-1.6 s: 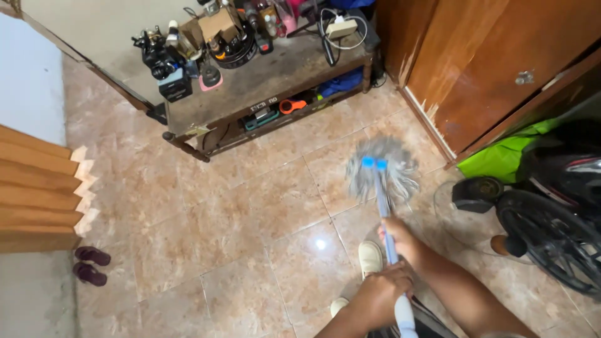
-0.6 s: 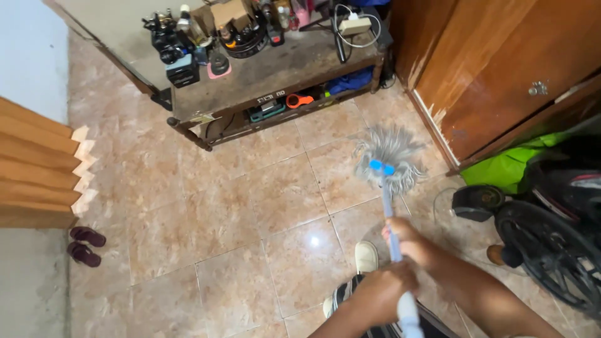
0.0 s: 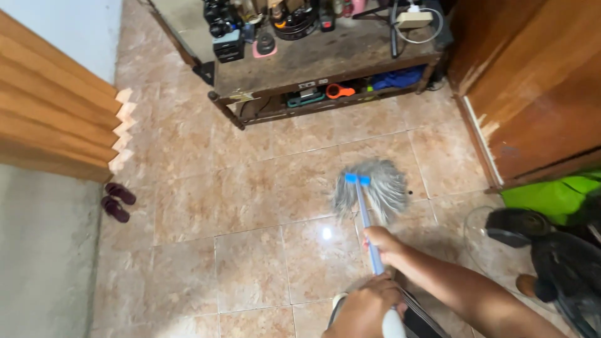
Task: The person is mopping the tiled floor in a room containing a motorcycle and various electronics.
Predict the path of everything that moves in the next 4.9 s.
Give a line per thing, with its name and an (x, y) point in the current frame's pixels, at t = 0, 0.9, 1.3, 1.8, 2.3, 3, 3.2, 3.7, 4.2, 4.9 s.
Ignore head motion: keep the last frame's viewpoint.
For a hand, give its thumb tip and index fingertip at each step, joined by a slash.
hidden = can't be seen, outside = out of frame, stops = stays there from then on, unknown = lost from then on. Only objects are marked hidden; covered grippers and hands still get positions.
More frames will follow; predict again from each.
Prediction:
string mop with grey head and blue handle: (359, 185) (343, 207) (328, 145) (351, 169) (394, 159) (416, 130) (438, 163) (472, 77) (503, 91) (511, 100)
left hand: (398, 313)/(398, 305) (404, 324)/(394, 320) (393, 251)/(391, 243) (411, 290)/(413, 274) (423, 270)/(425, 265) (486, 252)/(482, 245) (513, 277)/(511, 273) (487, 148)/(492, 141) (509, 178)/(515, 168) (508, 88)/(494, 86)
right hand: (364, 231)/(365, 234) (356, 246)/(356, 248) (357, 190)/(359, 199) (379, 210)/(381, 221) (398, 209)/(398, 216) (441, 190)/(443, 202) (474, 218)/(470, 225) (452, 125)/(447, 129) (478, 145)/(473, 155) (447, 118)/(445, 117)

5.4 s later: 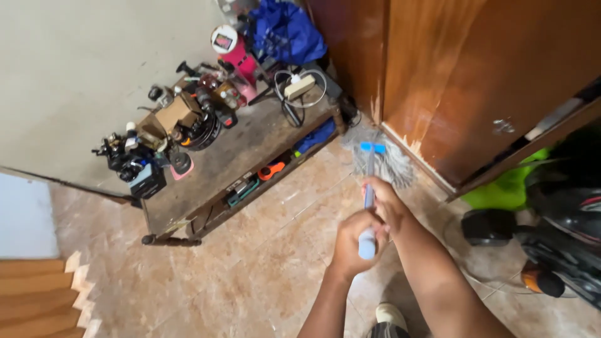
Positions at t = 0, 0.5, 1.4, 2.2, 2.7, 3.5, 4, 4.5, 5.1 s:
string mop with grey head and blue handle: (372, 153) (426, 230) (360, 260) (245, 287) outside (222, 316) (349, 328) (252, 336) (447, 296)
left hand: (388, 227)/(379, 231) (387, 293)/(374, 291) outside outside outside outside outside outside outside
right hand: (367, 176)/(367, 180) (396, 230)/(397, 234) (354, 260)/(356, 264) (272, 295)/(277, 295) outside (258, 319)/(261, 320) (349, 318)/(348, 326) outside (409, 307)/(412, 309)

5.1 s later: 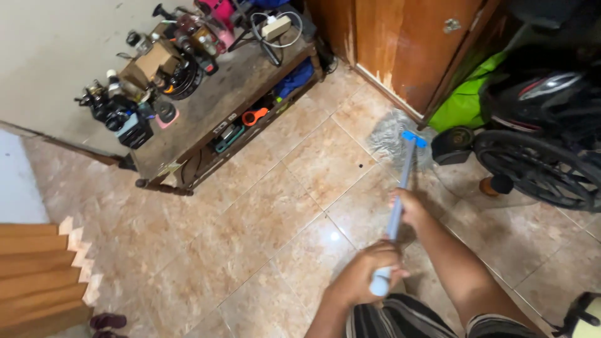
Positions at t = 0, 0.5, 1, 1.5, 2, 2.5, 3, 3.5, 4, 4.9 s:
string mop with grey head and blue handle: (412, 145) (363, 193) (473, 192) (400, 255) (363, 300) (503, 304) outside outside outside outside
left hand: (397, 274)/(390, 274) (327, 271)/(316, 279) (430, 282)/(428, 280) outside outside outside outside outside outside outside
right hand: (386, 191)/(389, 192) (320, 211)/(321, 214) (413, 205)/(412, 209) (343, 255)/(340, 259) (315, 271)/(313, 278) (437, 285)/(431, 292) outside (528, 308)/(519, 306) (535, 328)/(529, 334) outside

